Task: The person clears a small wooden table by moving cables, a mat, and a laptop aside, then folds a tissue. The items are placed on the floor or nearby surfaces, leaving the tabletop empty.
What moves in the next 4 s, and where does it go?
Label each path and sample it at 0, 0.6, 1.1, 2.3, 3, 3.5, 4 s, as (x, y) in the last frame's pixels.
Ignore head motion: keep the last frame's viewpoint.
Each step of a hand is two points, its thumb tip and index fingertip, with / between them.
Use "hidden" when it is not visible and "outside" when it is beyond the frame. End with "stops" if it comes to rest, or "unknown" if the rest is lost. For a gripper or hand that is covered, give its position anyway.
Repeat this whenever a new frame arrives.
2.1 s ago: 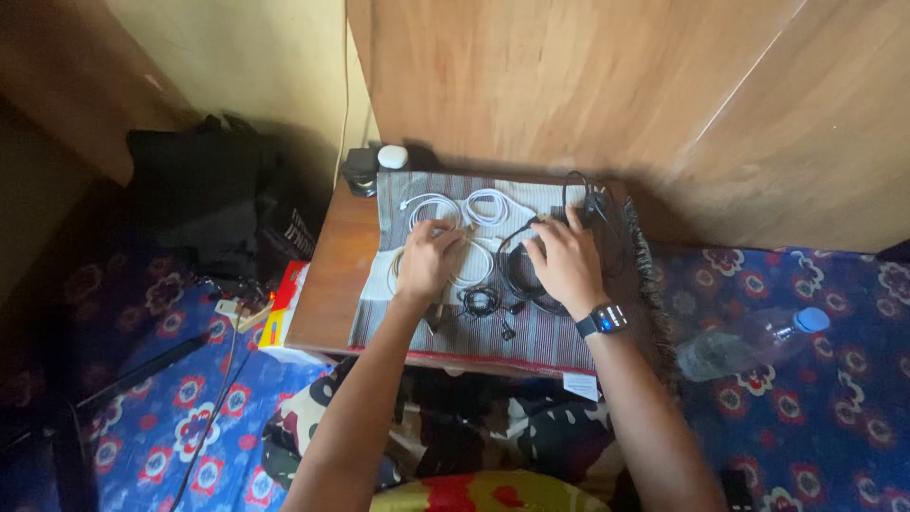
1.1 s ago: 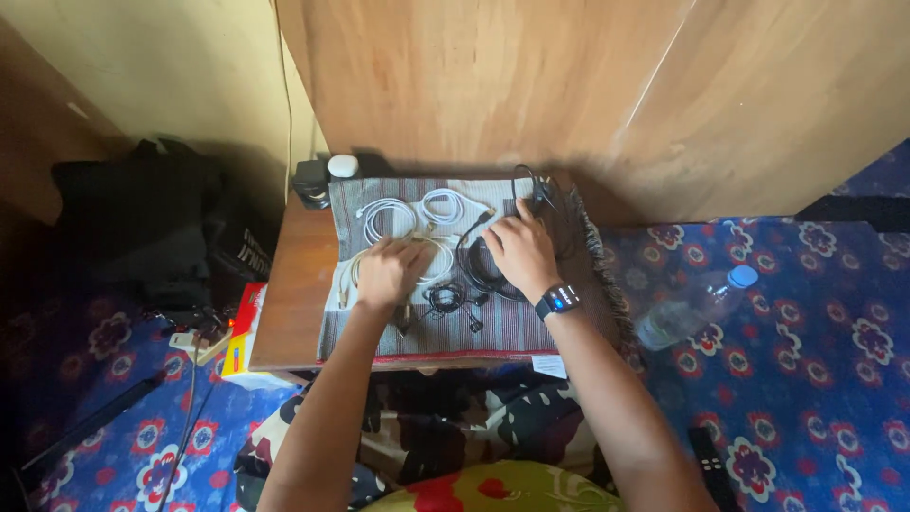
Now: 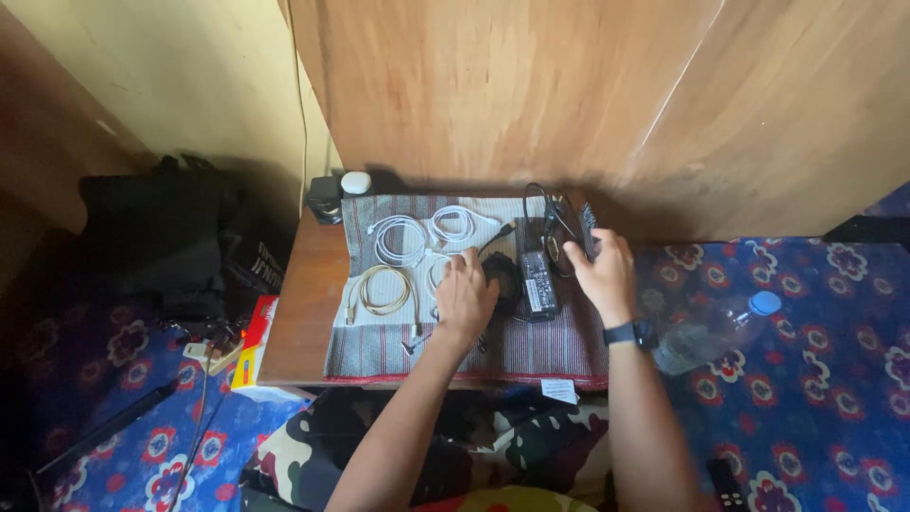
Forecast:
black power adapter with cord: (533, 274) (534, 287) (526, 284) (544, 253) (364, 338) outside outside
left hand: (495, 282)/(472, 254) (499, 268)/(482, 250) (500, 263)/(497, 257) (537, 273)/(523, 218) (362, 366)/(318, 313) outside outside
right hand: (569, 243)/(593, 231) (561, 256)/(559, 268) (533, 272)/(554, 263) (548, 257)/(544, 235) (390, 316)/(377, 300) (132, 498)/outside outside

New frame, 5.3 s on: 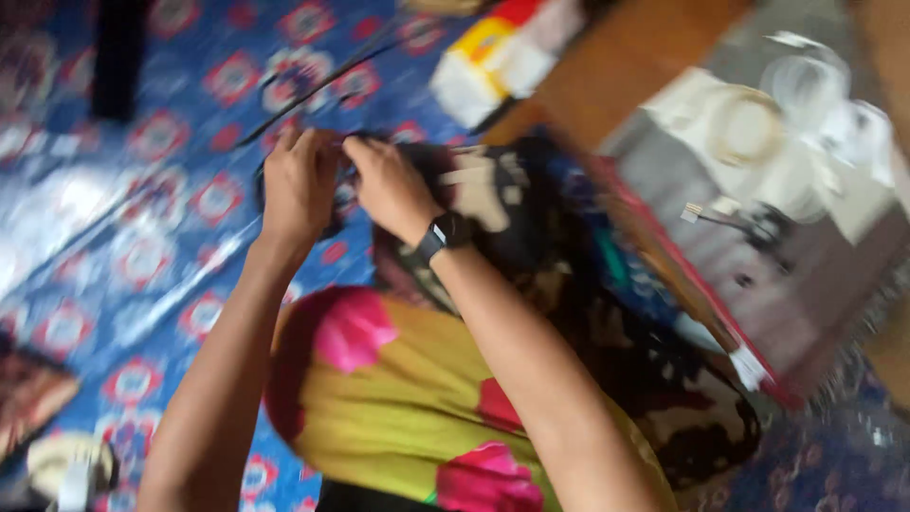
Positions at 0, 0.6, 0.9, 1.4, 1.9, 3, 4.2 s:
coiled white cable: (862, 135) (862, 135) (862, 135) outside outside outside (712, 114)
left hand: (336, 155)/(332, 134) (831, 157)/(813, 148) outside/(906, 86) outside outside outside/(900, 38) (663, 23)/(637, 78)
right hand: (357, 161)/(353, 150) (833, 182)/(839, 186) outside outside outside outside (680, 81)/(653, 58)

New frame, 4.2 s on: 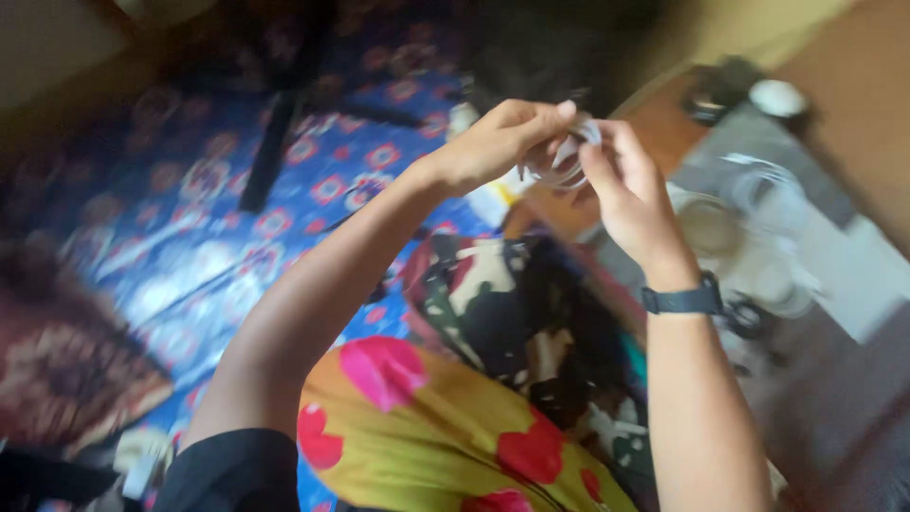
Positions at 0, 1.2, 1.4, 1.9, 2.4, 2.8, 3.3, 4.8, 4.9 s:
coiled white cable: (564, 154) (285, 257) (288, 260) (296, 270) stops
larger coiled white cable: (768, 196) (768, 196) (768, 196) (768, 196) (730, 173) (778, 157) (844, 187) (285, 268) (288, 267)
left hand: (564, 110)/(563, 150) (281, 238)/(274, 217) (347, 184)/(348, 194) (716, 191)/(706, 181) (720, 156)/(751, 128) (790, 148)/(777, 140) (879, 133)/(864, 170) (273, 261)/(277, 249) (278, 263)/(281, 254)
right hand: (589, 150)/(577, 137) (353, 229)/(356, 230) (445, 201)/(468, 229) (802, 261)/(810, 270) (773, 178)/(779, 192) (821, 156)/(827, 157) outside (329, 256)/(329, 246) (320, 260)/(319, 250)

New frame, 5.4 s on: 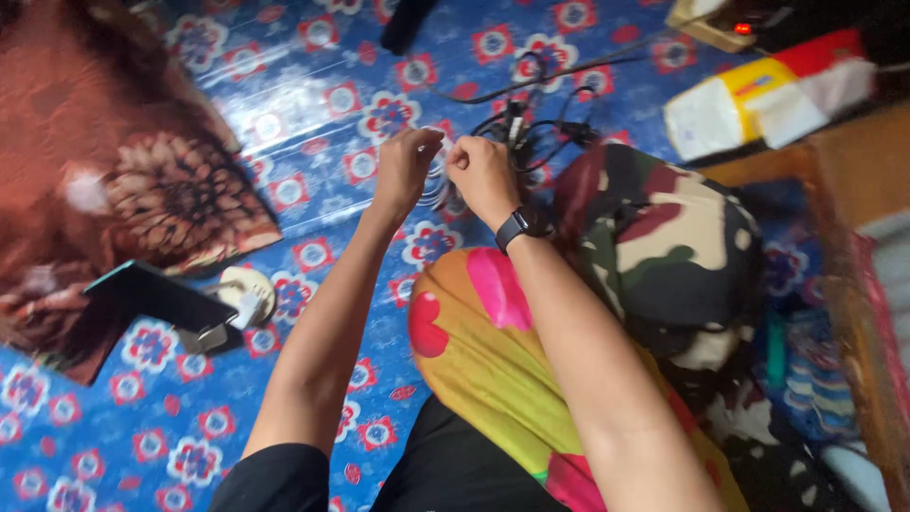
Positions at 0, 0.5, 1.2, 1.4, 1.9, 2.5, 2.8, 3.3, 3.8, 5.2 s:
thin coiled white cable: outside outside outside outside outside outside (683, 112) (460, 124) (438, 124) (451, 129)
left hand: (439, 144)/(440, 131) outside outside outside outside outside (704, 77)/(715, 50) (452, 105)/(452, 91) (422, 109)/(430, 94) outside
right hand: (450, 160)/(454, 159) outside outside outside outside outside (738, 92)/(738, 87) (484, 106)/(482, 102) (460, 109)/(457, 93) outside

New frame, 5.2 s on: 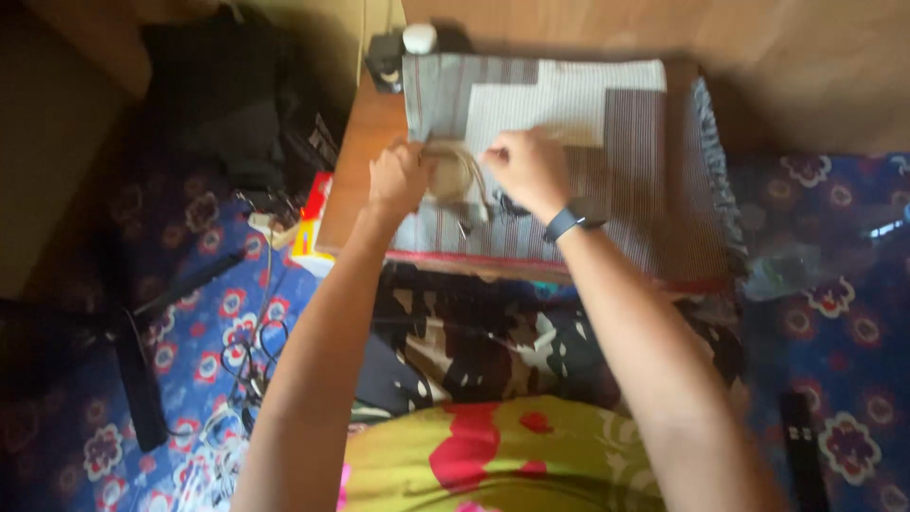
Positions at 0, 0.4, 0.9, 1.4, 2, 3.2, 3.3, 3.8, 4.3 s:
coiled gold cable: (449, 174) (456, 159) (472, 140) (291, 201) (171, 458) (200, 469) stops
black earphones: (512, 205) (512, 205) (512, 205) (512, 205) (512, 205) (512, 205) (511, 204) (506, 198) (461, 151)
left hand: (430, 161)/(422, 149) (449, 125)/(459, 139) (451, 103)/(455, 129) (266, 164)/(285, 146) (135, 456)/(141, 446) (371, 224)/(364, 225) (427, 205)/(419, 197) (502, 195)/(496, 185) (466, 146)/(468, 124)
right hand: (482, 154)/(491, 155) (470, 144)/(480, 156) (500, 98)/(494, 123) (322, 178)/(308, 172) (179, 435)/(175, 433) (369, 239)/(373, 228) (442, 210)/(450, 204) (509, 200)/(520, 192) (485, 145)/(485, 133)

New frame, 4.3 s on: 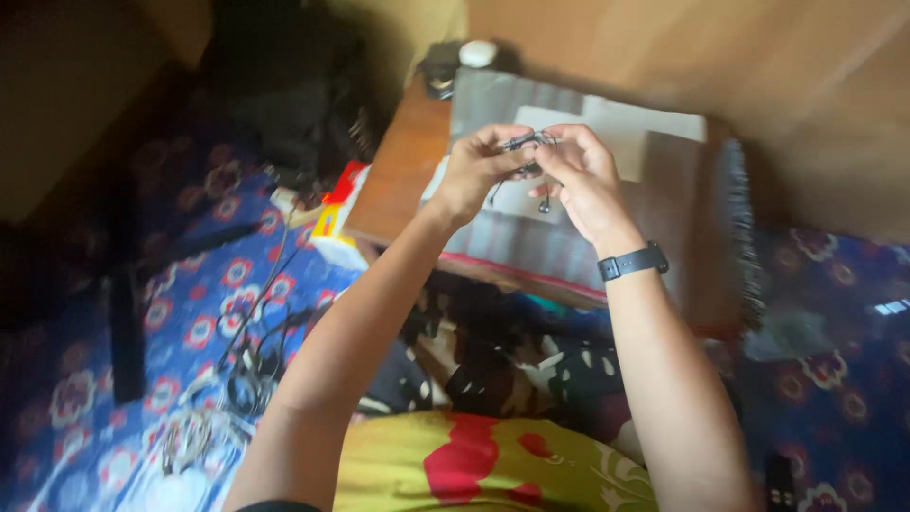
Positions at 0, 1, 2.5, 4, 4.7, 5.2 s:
black earphones: (529, 152) (196, 345) hidden hidden hidden hidden
striped woven mat: (586, 199) (586, 199) (586, 199) (585, 180) outside (582, 160)
left hand: (527, 151)/(530, 132) (200, 345)/(206, 326) (455, 180)/(453, 170) (517, 46)/(515, 34) outside (441, 189)/(450, 169)
right hand: (547, 152)/(548, 142) (218, 340)/(213, 326) (497, 177)/(505, 150) (709, 105)/(731, 97) outside (700, 246)/(706, 228)

